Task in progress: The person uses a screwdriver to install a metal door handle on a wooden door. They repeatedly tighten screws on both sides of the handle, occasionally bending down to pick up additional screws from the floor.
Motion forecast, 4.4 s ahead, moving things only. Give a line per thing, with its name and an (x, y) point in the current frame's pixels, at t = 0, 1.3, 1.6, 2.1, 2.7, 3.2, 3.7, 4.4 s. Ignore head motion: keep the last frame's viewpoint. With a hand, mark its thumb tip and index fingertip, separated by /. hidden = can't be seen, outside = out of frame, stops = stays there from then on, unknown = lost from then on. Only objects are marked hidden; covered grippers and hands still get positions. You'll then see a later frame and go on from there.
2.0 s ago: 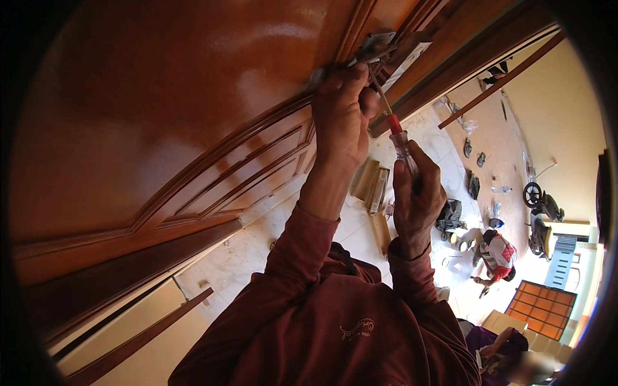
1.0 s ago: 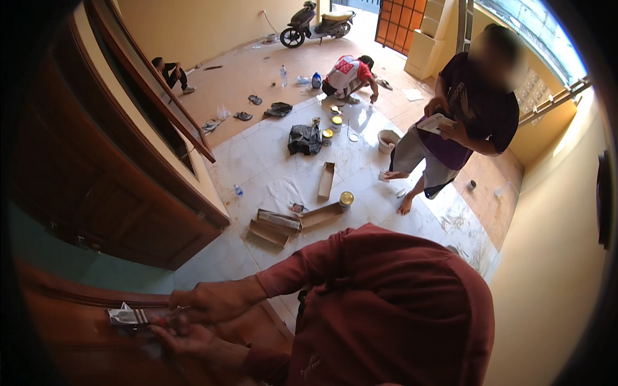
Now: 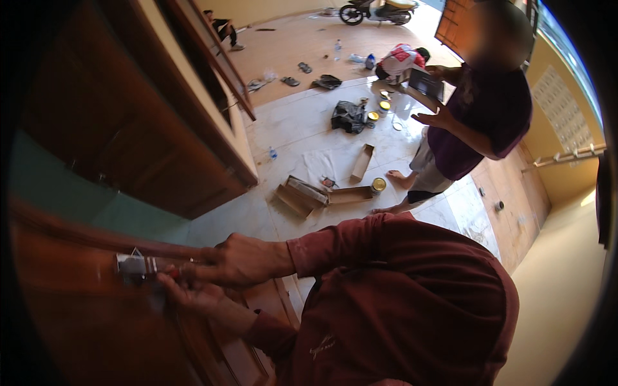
screwdriver with red and clear handle: (178, 276) (182, 256) (180, 260) (186, 254) (181, 256) (179, 271) (173, 272) (171, 271)
left hand: (160, 278)/(171, 267) (156, 268)/(171, 258) (151, 271)/(169, 262) (153, 269)/(172, 259) (152, 268)/(170, 254) (154, 273)/(171, 265) (156, 281)/(169, 268) (158, 283)/(166, 266)
right hand: (208, 279)/(191, 263) (203, 270)/(191, 243) (196, 263)/(193, 253) (214, 269)/(201, 244) (216, 263)/(183, 258) (199, 276)/(186, 258) (194, 265)/(189, 264) (198, 276)/(184, 263)

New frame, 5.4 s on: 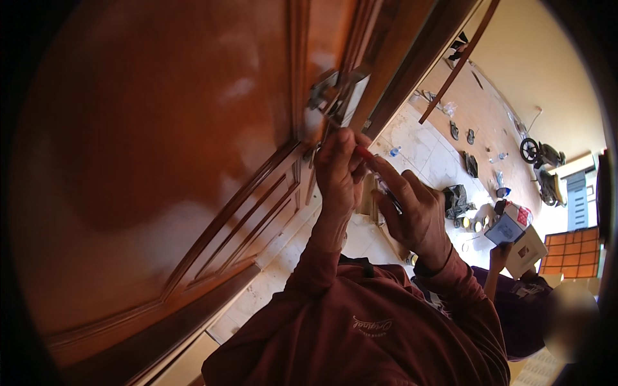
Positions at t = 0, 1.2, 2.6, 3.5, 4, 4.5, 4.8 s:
screwdriver with red and clear handle: (364, 154) (375, 149) (371, 147) (369, 150) (369, 151) (368, 148) (370, 153)
left hand: (341, 133)/(361, 142) (350, 126)/(373, 139) (345, 128)/(371, 140) (342, 124)/(368, 138) (344, 127)/(368, 139) (341, 125)/(368, 138) (345, 128)/(375, 145)
right hand: (382, 188)/(387, 154) (414, 165)/(389, 153) (398, 180)/(399, 152) (389, 185)/(395, 147) (393, 181)/(392, 151) (391, 187)/(387, 154) (392, 188)/(382, 160)

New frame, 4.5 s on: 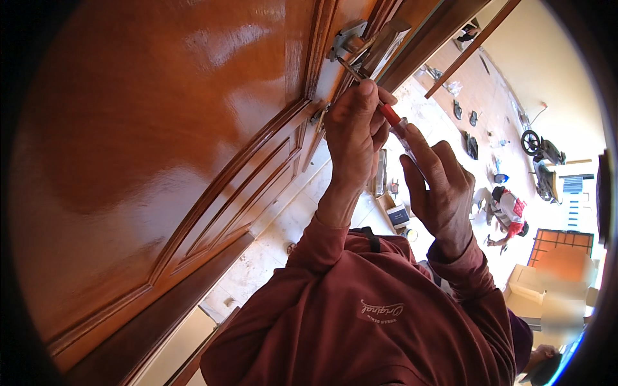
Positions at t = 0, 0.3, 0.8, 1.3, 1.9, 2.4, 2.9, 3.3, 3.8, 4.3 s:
screwdriver with red and clear handle: (390, 115) (392, 120) (391, 114) (391, 116) (393, 113) (392, 121) (408, 173) (418, 175) (397, 108) (402, 123)
left hand: (364, 84)/(391, 103) (368, 89)/(399, 112) (369, 86)/(393, 108) (371, 84)/(388, 110) (364, 104)/(343, 97) (360, 102)/(352, 92) (321, 137)/(316, 135) (358, 200)/(356, 200) (364, 170)/(360, 172) (377, 153)/(371, 156)
right hand: (411, 161)/(414, 123) (413, 162)/(408, 129) (407, 160)/(409, 121) (435, 136)/(404, 128) (409, 159)/(414, 128) (413, 159)/(410, 138) (435, 203)/(410, 192) (435, 192)/(421, 183) (423, 143)/(408, 124) (425, 150)/(416, 125)

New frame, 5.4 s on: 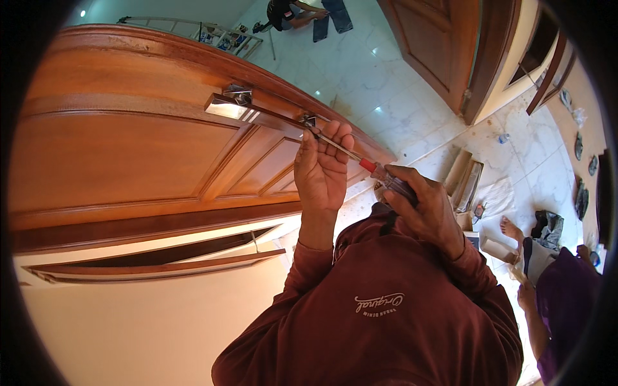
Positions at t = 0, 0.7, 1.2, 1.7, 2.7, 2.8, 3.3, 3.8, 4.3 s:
screwdriver with red and clear handle: (369, 166) (352, 163) (332, 148) (325, 141) (303, 140) (299, 140) (361, 126) (459, 219) (423, 222)
small black screw: (312, 129) (308, 129) (295, 132) (299, 132) (266, 143) (262, 144) hidden hidden hidden
left hand: (303, 137)/(318, 129) (296, 125)/(311, 120) (243, 132)/(237, 131) (230, 124)/(228, 122) (229, 128)/(221, 130) (227, 129)/(219, 130) (264, 145)/(268, 149) (376, 206)/(374, 208) (388, 199)/(387, 200)
right hand: (391, 194)/(394, 169) (378, 187)/(366, 175) (356, 169)/(346, 154) (345, 163)/(339, 145) (322, 164)/(321, 143) (319, 164)/(318, 142) (376, 155)/(373, 138) (450, 220)/(448, 223) (417, 221)/(415, 224)

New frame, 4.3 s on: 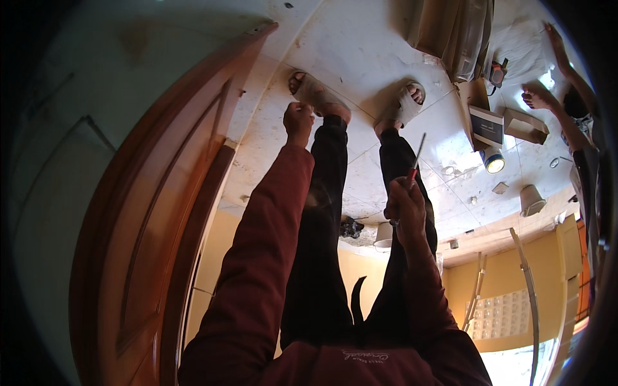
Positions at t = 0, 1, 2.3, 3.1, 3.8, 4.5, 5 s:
screwdriver with red and clear handle: (411, 177) (449, 184) hidden hidden hidden hidden (454, 222)
left hand: (309, 107)/(307, 107) (363, 138)/(360, 139) unknown
right hand: (397, 184)/(395, 186) (433, 190)/(429, 188) unknown

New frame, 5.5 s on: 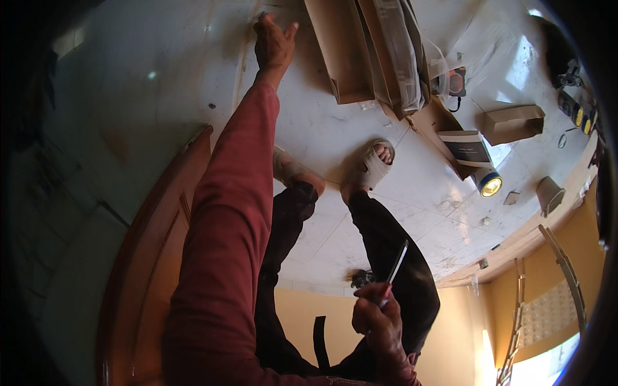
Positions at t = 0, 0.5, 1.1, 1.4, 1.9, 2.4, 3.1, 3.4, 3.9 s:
screwdriver with red and clear handle: (386, 289) (406, 284) (305, 385) hidden hidden hidden hidden hidden hidden
small black screw: hidden (269, 14) (97, 353) hidden hidden hidden hidden hidden hidden
left hand: (290, 26)/(273, 17) (269, 17)/(266, 13) (235, 309)/(254, 301) unknown
right hand: (363, 301)/(359, 295) (377, 300)/(373, 283) outside/(318, 380) unknown

